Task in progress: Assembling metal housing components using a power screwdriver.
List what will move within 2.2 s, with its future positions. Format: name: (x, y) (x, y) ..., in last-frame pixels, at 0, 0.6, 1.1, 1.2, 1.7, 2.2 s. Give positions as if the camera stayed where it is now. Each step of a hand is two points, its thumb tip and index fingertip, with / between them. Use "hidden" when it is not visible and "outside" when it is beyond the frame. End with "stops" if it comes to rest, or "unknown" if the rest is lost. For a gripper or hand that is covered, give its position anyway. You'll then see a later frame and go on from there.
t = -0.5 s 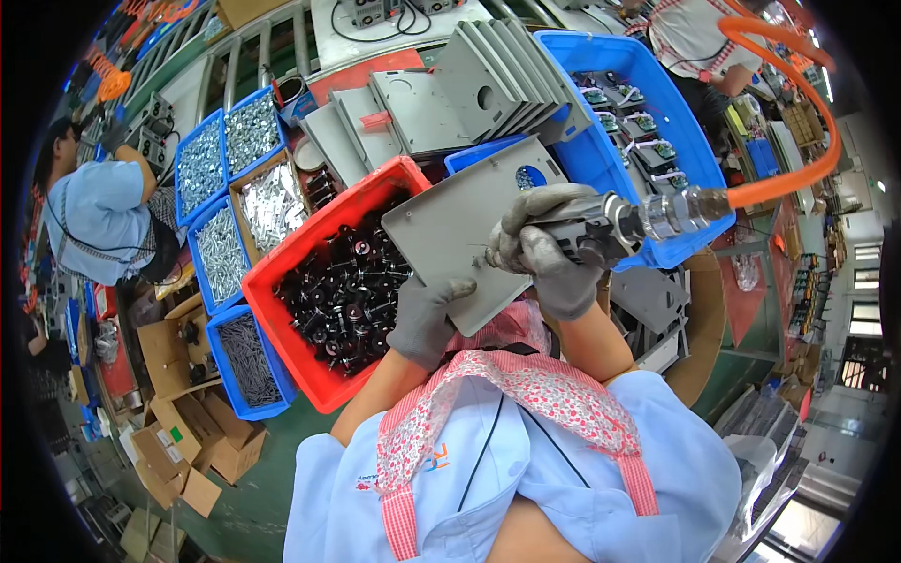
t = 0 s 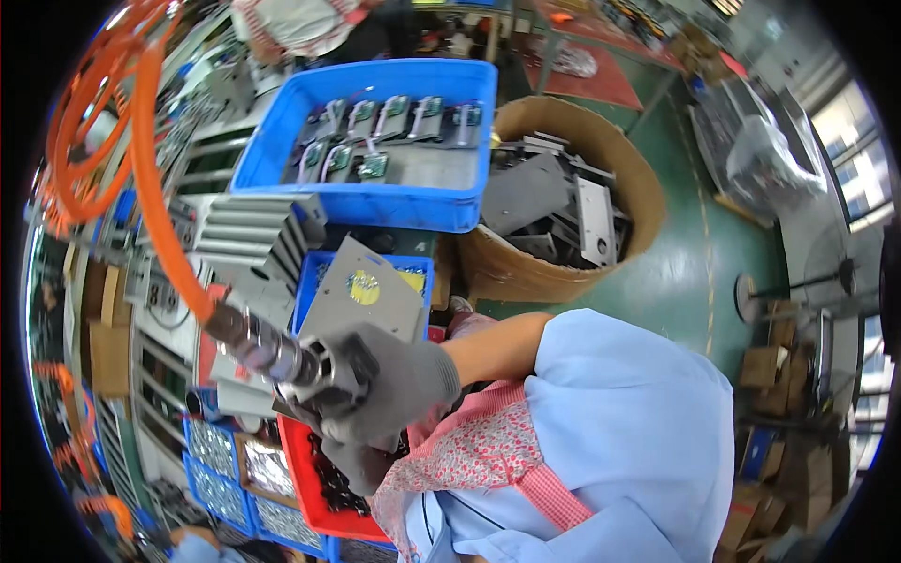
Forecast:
pneumatic screwdriver with orange hose: (307, 369) (382, 344) (364, 304) (350, 307) (331, 307) (340, 301)
gray metal housing plate with round hole: (362, 307) (588, 164) hidden hidden hidden hidden
left hand: (364, 412)/(346, 394) (523, 260)/(526, 237) (346, 369)/(353, 353) (310, 394)/(313, 377) (272, 339)/(257, 348) (231, 357)/(231, 364)
right hand: (332, 414)/(313, 399) (372, 397)/(353, 377) (362, 345)/(347, 337) (355, 343)/(338, 334) (335, 341)/(323, 333) (343, 334)/(333, 328)

